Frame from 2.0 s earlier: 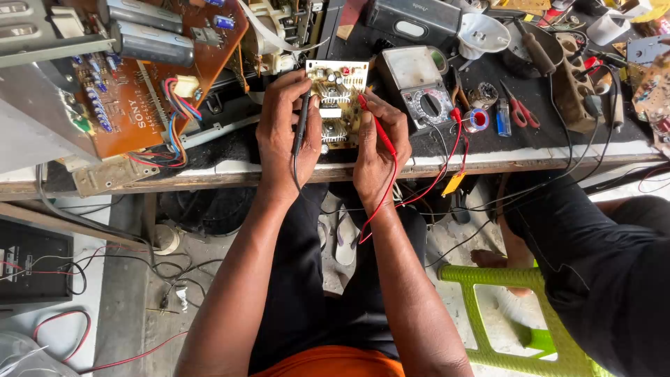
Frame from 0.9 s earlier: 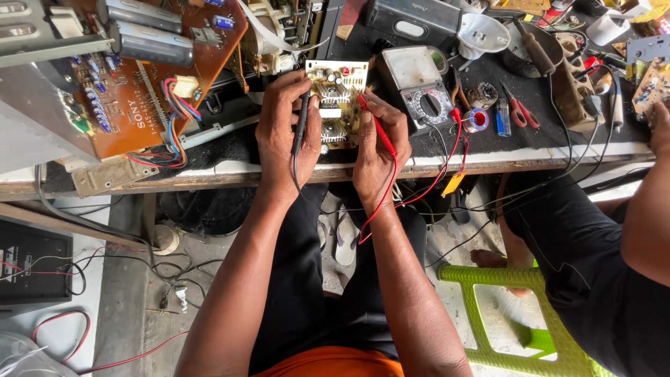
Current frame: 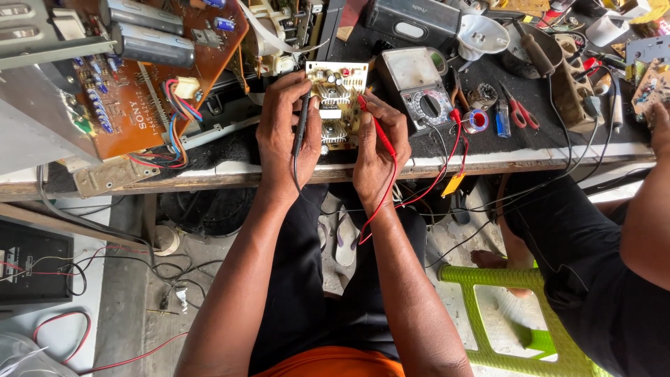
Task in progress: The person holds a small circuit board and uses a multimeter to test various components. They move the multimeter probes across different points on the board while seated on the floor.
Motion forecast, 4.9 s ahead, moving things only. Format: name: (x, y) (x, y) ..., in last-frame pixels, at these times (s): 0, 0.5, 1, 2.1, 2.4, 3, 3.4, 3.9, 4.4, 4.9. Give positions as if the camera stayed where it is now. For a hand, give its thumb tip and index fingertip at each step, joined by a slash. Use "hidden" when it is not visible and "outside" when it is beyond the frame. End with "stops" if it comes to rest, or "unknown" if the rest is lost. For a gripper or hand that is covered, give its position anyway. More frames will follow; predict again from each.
red multimeter probe: (378, 128) (378, 128) (378, 128) (378, 127) (377, 127) (379, 128) (378, 128) (379, 128) (388, 125) (396, 105)
right hand: (367, 116)/(368, 108) (368, 116)/(368, 109) (368, 116)/(369, 108) (368, 116)/(368, 108) (368, 115)/(368, 108) (368, 117)/(368, 108) (368, 117)/(368, 110) (370, 119)/(368, 112) (379, 110)/(378, 106) (384, 91)/(381, 85)

